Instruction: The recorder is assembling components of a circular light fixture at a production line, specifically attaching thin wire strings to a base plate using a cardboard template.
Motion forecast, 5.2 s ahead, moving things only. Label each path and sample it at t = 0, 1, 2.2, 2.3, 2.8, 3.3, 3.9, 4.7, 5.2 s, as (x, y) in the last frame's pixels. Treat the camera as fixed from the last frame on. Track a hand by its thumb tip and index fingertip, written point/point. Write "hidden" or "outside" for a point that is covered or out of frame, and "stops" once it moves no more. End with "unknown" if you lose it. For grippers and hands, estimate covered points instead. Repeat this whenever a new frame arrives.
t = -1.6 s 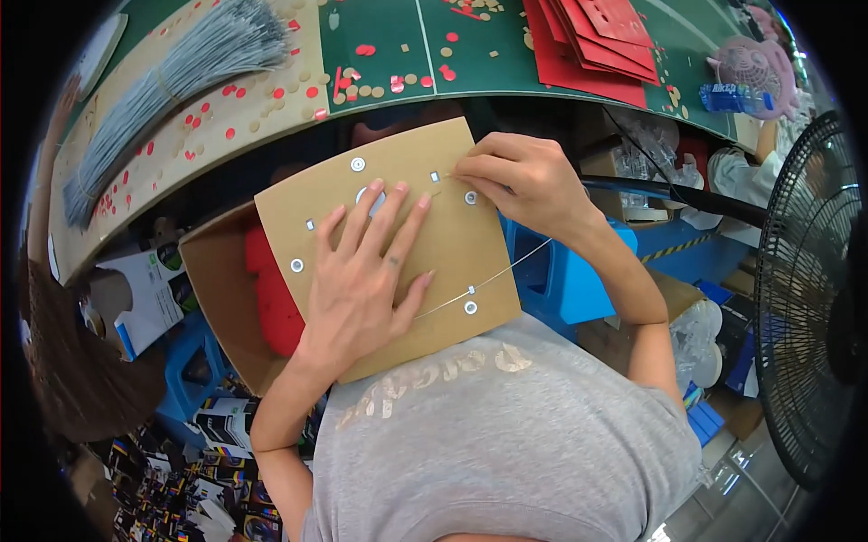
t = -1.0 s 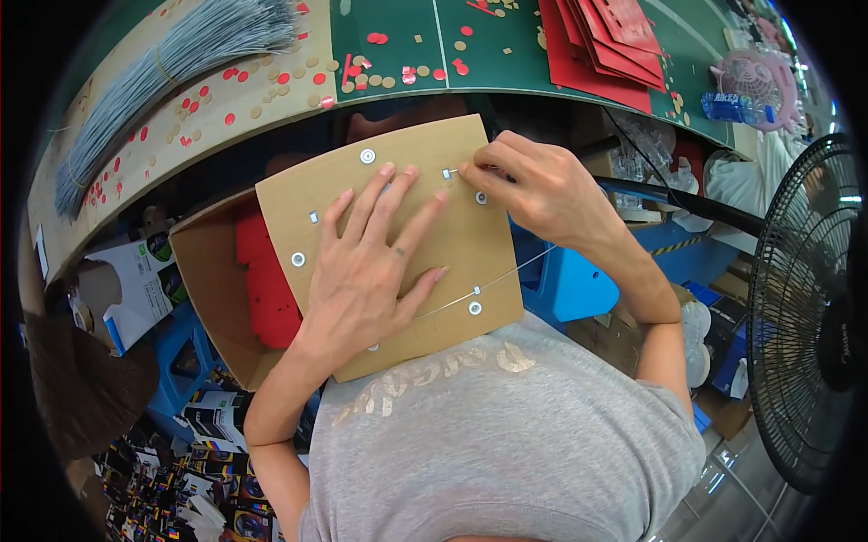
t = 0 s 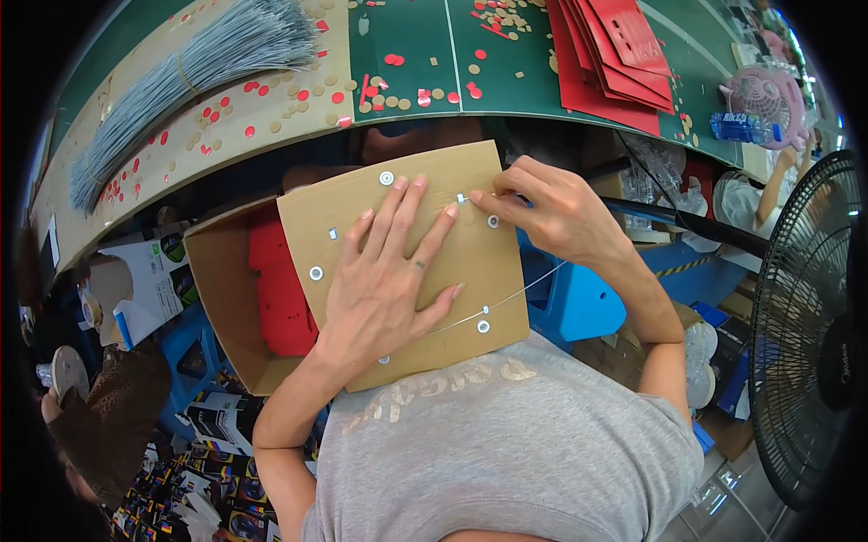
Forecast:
square cardboard template, brown with red face: (427, 268) (419, 284) (417, 273) (419, 274) (426, 276) (423, 278) (421, 255) stops
thin silver wire: (536, 282) (565, 187) (510, 304) (513, 301) (520, 299) (519, 298) (529, 251) (501, 221) (485, 214)
left hand: (451, 286)/(452, 205) (423, 218)/(429, 199) (350, 229)/(310, 174) (349, 230)/(309, 175) (352, 236)/(317, 169) (351, 245)/(322, 175) (317, 236)/(314, 227) (312, 226)/(320, 218) (315, 245)/(318, 242)
right hand: (514, 213)/(481, 188) (475, 238)/(463, 221) (422, 245)/(369, 222) (425, 244)/(370, 218) (426, 242)/(380, 221) (418, 241)/(383, 217) (517, 253)/(535, 219) (490, 267)/(506, 231) (478, 272)/(488, 232)

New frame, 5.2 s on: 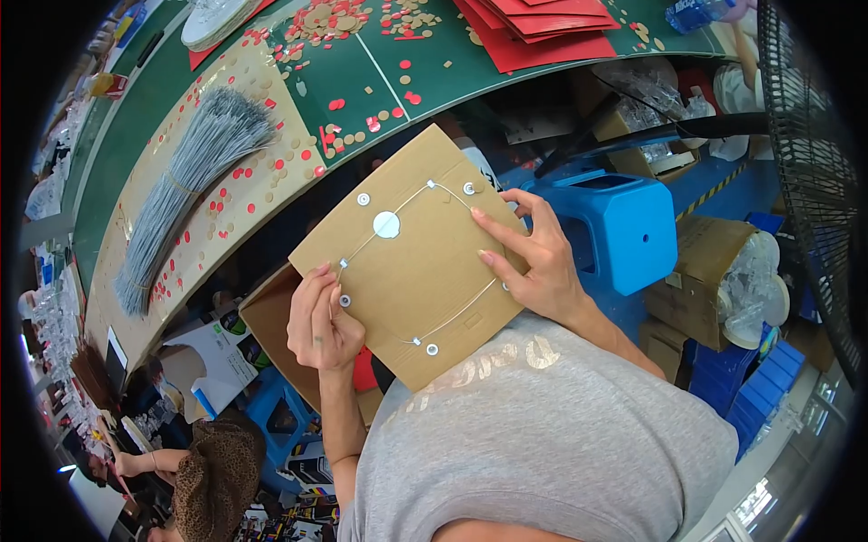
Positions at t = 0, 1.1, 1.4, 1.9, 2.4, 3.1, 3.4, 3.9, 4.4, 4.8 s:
square cardboard template, brown with red face: (418, 257) (417, 255) (409, 265) (413, 262) (431, 296) (415, 292) (414, 288) (415, 292) (421, 295) (425, 290)
thin silver wire: (464, 202) (463, 203) (412, 201) (421, 305) (471, 349) (465, 340) (461, 338) (464, 341) stops
crystal lamp with round white base: (387, 224) (388, 220) (389, 226) (429, 249) (467, 272) (462, 259) (461, 257) (465, 262) stops
left hand: (325, 281)/(329, 278) (331, 279)/(340, 282) (335, 279)/(343, 277) (360, 288)/(320, 264) (369, 274)/(357, 272) (354, 272)/(344, 283) (362, 274)/(359, 260) (368, 263)/(362, 251) (371, 262)/(367, 255) (377, 279)/(368, 269)
right hand: (485, 256)/(475, 217) (497, 271)/(480, 230) (465, 243)/(436, 182) (365, 240)/(345, 177) (412, 235)/(381, 242) (403, 222)/(382, 222) (398, 217)/(380, 207) (402, 234)/(383, 236) (401, 245)/(387, 242) (401, 244)/(389, 237)

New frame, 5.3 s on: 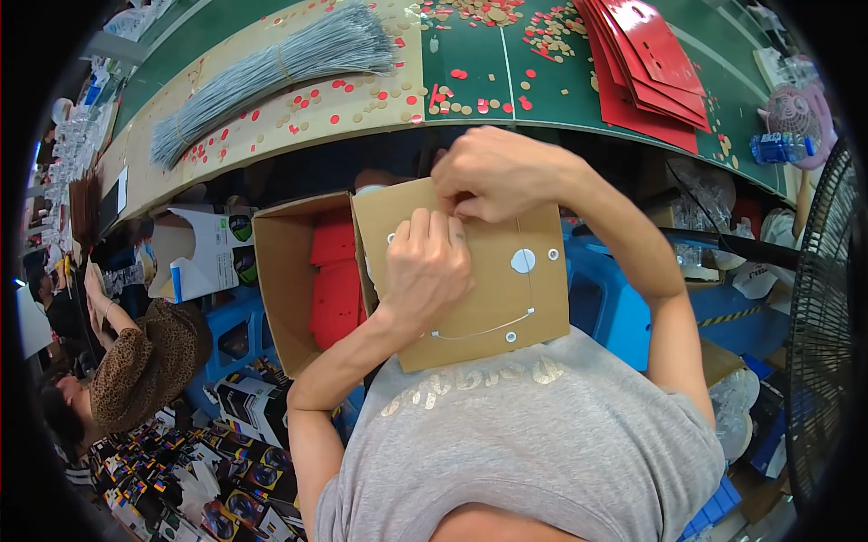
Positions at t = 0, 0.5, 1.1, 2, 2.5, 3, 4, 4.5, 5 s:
square cardboard template, brown with red face: (477, 271) (467, 267) (457, 270) (460, 262) (467, 240) hidden outside stops
thin silver wire: (486, 331) (481, 325) (474, 328) (478, 324) (479, 304) hidden hidden hidden hidden
crystal lamp with round white base: (523, 260) (517, 254) (516, 254) (516, 253) (517, 232) outside outside outside outside
left hand: (453, 246)/(447, 233) (440, 241)/(439, 224) (415, 226)/(437, 201) (424, 238)/(437, 216) (395, 185)/(403, 174) (325, 87)/(343, 96) (356, 105)/(355, 113) (355, 103)/(355, 112) (331, 87)/(351, 92)
right hand: (464, 205)/(459, 202) (456, 204)/(453, 191) (447, 216)/(451, 201) (465, 178)/(474, 144) (484, 198)/(474, 174) outside outside unknown

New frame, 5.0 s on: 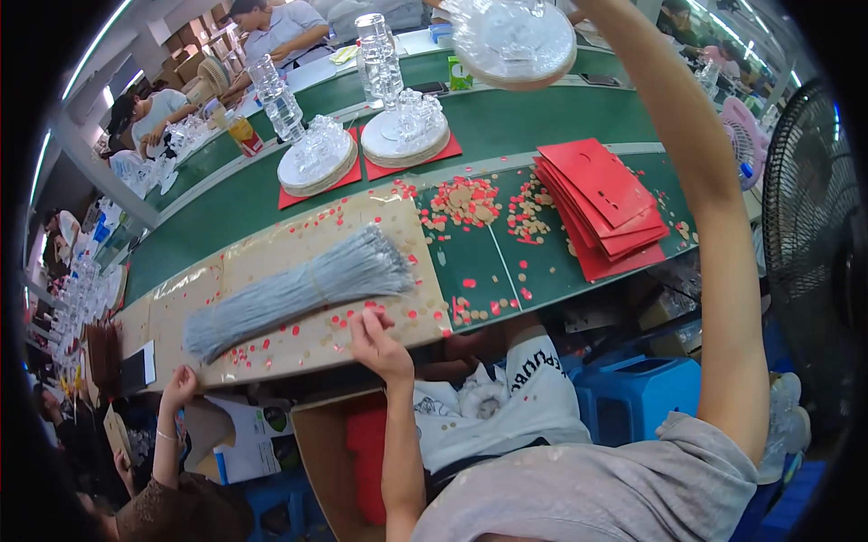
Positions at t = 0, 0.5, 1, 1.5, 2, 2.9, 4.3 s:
crystal lamp with round white base: (513, 38) (376, 391) (397, 446) (490, 409) (513, 396) (502, 389) (543, 459)
square cardboard template, brown with red face: (598, 182) (598, 182) (598, 182) (598, 182) (598, 182) (598, 182) (497, 378)
left hand: (368, 307)/(383, 308) (310, 448)/(333, 391) (378, 501)/(359, 464) (463, 460)/(447, 419) (415, 438)/(434, 390) (465, 455)/(462, 469) (426, 484)/(472, 475)
right hand: outside (675, 339)/(713, 295) (489, 417)/(477, 397) (558, 420)/(550, 387) (532, 471)/(505, 438) (525, 467)/(487, 450) (597, 368)/(587, 349)

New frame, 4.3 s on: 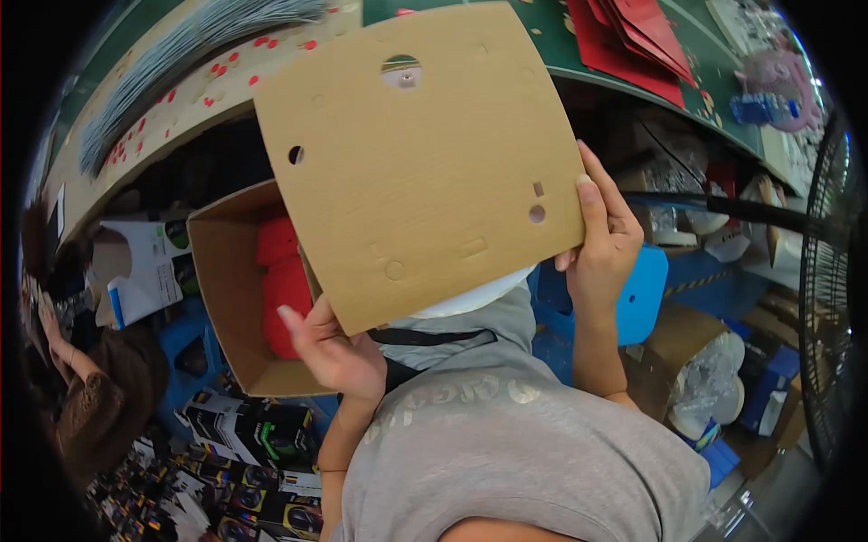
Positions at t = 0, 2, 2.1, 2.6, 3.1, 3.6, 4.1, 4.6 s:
crystal lamp with round white base: (468, 298) (388, 107) (388, 107) (388, 107) (389, 126) (394, 150) (426, 152) (430, 164)
square cardboard template, brown with red face: (423, 165) (410, 188) (409, 190) (407, 200) (401, 207) (407, 215) (418, 203) (424, 219)
left hand: (283, 311)/(356, 304) (351, 312)/(356, 289) (359, 313)/(365, 290) (359, 300)/(383, 305) (334, 224)/(284, 162) (323, 171)/(302, 134) (433, 287)/(403, 197) (449, 303)/(441, 220)
right hand: (582, 175)/(568, 146) (535, 226)/(536, 151) (536, 225)/(540, 149) (540, 234)/(531, 163) (534, 246)/(483, 202) (489, 197)/(446, 148) (506, 136)/(487, 122) (315, 26)/(324, 24)

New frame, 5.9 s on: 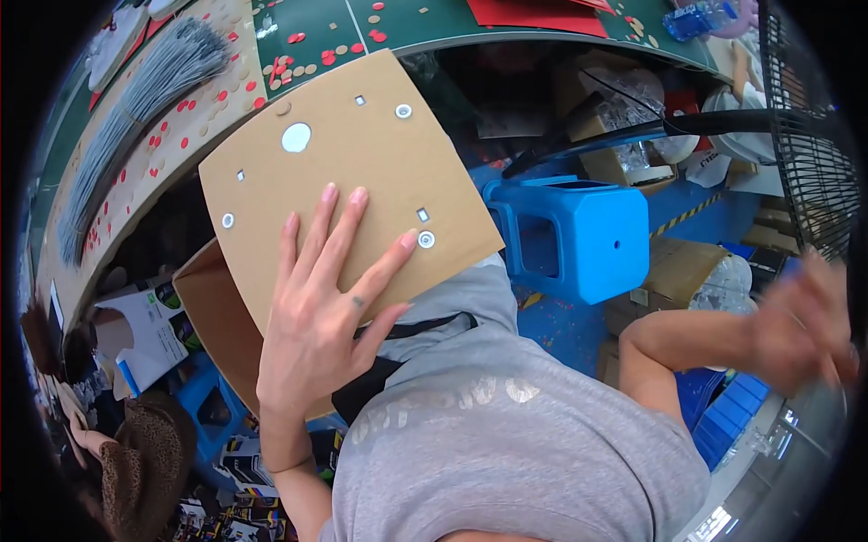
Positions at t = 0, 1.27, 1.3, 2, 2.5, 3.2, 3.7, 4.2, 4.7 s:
crystal lamp with round white base: (296, 137) (280, 141) (280, 140) (282, 138) (253, 147) (259, 147) (260, 143) (264, 147) (270, 147)
square cardboard template, brown with red face: (346, 203) (329, 200) (329, 199) (330, 198) (309, 196) (312, 199) (319, 193) (321, 200) (325, 203)
thin silver wire: (807, 332) (586, 94) (591, 91) (599, 96) (544, 107) (507, 127) (426, 191) (612, 92) (640, 108)
left hand: (393, 305)/(410, 238) (401, 318)/(402, 239) (401, 317)/(402, 240) (401, 314)/(404, 234) (393, 289)/(365, 221) (350, 257)/(357, 245) (380, 272)/(375, 217) (412, 305)/(397, 225) (421, 304)/(405, 225)

